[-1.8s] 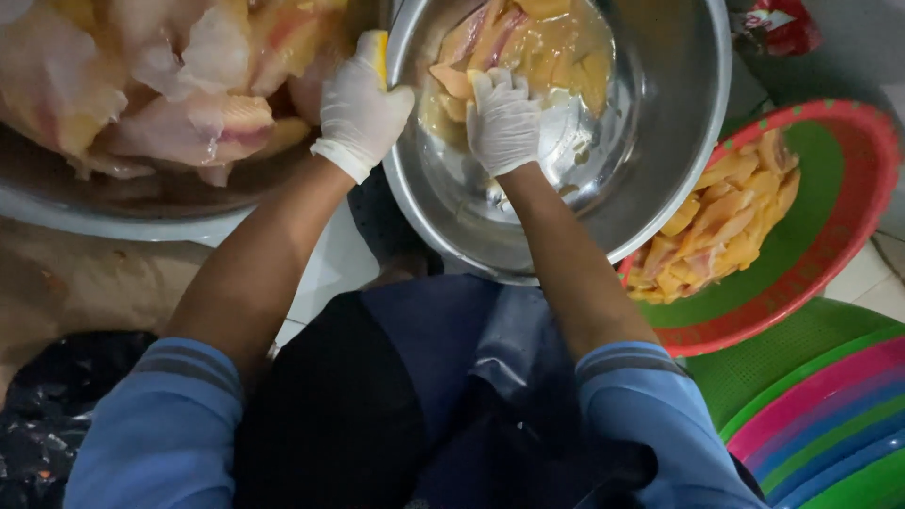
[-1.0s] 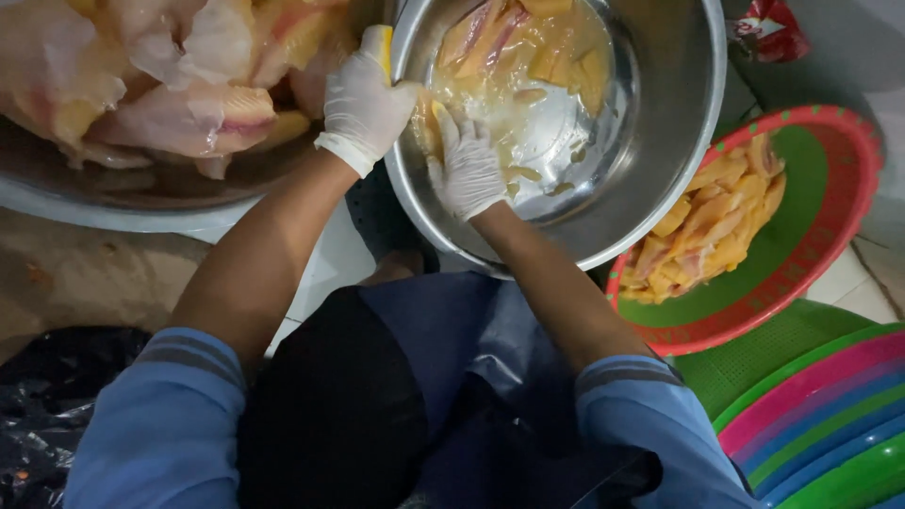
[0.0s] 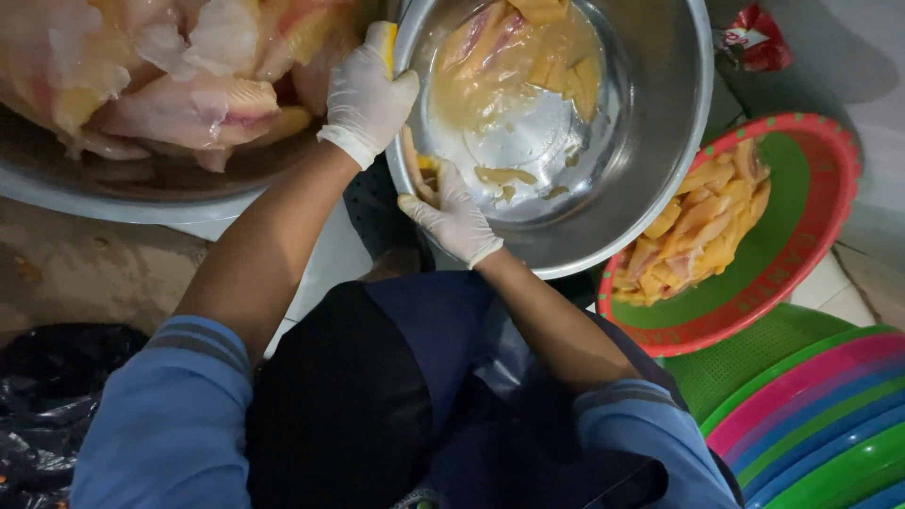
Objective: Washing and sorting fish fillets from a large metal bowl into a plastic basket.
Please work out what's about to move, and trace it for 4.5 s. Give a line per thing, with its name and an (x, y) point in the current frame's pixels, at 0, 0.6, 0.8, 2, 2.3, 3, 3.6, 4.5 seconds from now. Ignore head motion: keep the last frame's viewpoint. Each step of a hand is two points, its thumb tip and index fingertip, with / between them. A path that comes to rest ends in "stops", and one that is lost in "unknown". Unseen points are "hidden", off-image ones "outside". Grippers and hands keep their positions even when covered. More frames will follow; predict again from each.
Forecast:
round steel bowl: (546, 107) (536, 112) (524, 105) (553, 111) stops
yellow-handled tool: (387, 49) (370, 53) (368, 49) (383, 55) (389, 51) stops
handful of pink and yellow fish strips: (421, 170) (540, 188) (681, 226) hidden hidden hidden hidden hidden
handful of pink and yellow fish strips: (484, 42) (484, 42) (484, 42) (479, 46) (467, 75) (464, 116) (430, 111) (462, 67)
right hand: (405, 198)/(415, 166) (573, 184)/(553, 179) (701, 223)/(681, 217) (469, 96)/(482, 41) (516, 81)/(521, 35) (459, 139)/(486, 101) (428, 131)/(429, 90) (490, 92)/(501, 58)

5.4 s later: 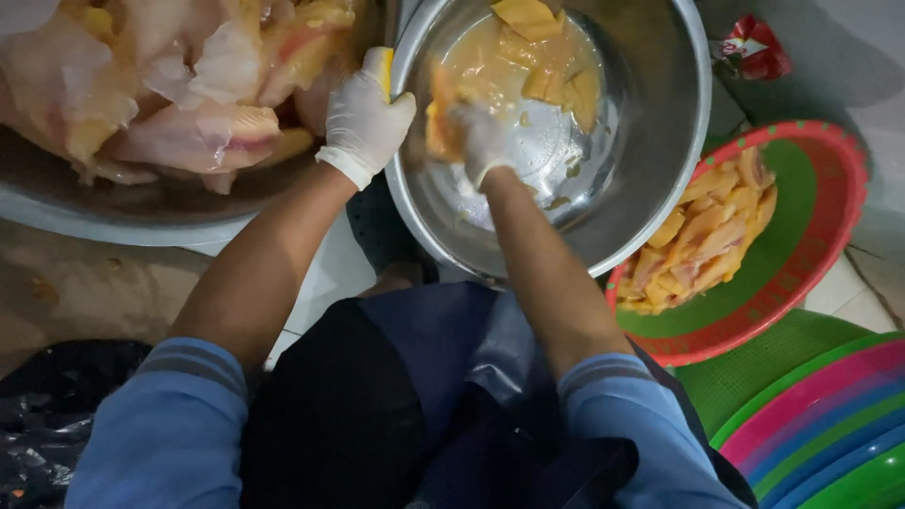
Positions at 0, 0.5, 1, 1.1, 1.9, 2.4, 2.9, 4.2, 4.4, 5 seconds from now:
round steel bowl: (547, 122) (549, 125) (546, 123) (544, 122) (548, 129) (523, 100) (523, 117) (549, 131) stops
yellow-handled tool: (385, 73) (387, 71) (387, 71) (388, 72) (381, 70) (368, 68) (362, 75) (386, 85) (384, 82) (385, 77)
handful of pink and yellow fish strips: (444, 120) (457, 87) (422, 158) (421, 178) (450, 210) (739, 255) hidden hidden hidden hidden
handful of yellow fish pieces: (529, 21) (529, 21) (529, 21) (529, 21) (529, 21) (529, 21) (529, 21) (473, 132) (449, 126) (421, 176)
right hand: (446, 125)/(439, 84) (467, 105)/(476, 69) (419, 171)/(435, 157) (420, 182)/(419, 170) (453, 202)/(443, 201) (794, 254)/(785, 240) (803, 202)/(834, 197) (488, 119)/(497, 91) (449, 138)/(473, 88) (421, 191)/(412, 150)

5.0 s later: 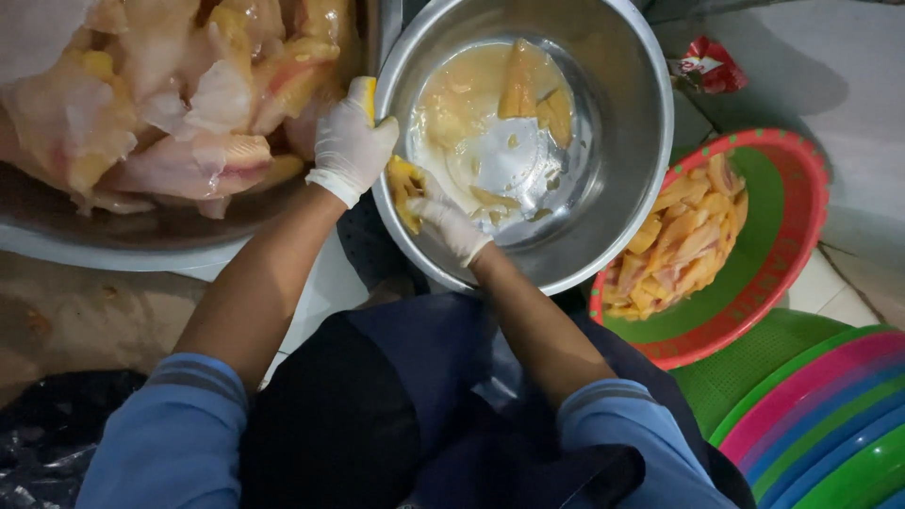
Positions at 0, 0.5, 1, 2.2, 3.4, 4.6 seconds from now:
handful of yellow fish pieces: (407, 191) (443, 201) (741, 261) hidden hidden hidden
handful of yellow fish slices: (534, 99) (534, 99) (534, 99) (551, 105) (402, 184) (803, 280)
left hand: (386, 120)/(377, 93) (387, 120)/(376, 97) (386, 118)/(373, 98) (388, 121)/(375, 101) (388, 122)/(375, 93) (414, 132)/(397, 105)
right hand: (407, 204)/(398, 168) (462, 195)/(429, 171) (737, 257)/(750, 242) (534, 123)/(556, 86) (402, 198)/(409, 164) (813, 284)/(822, 278)

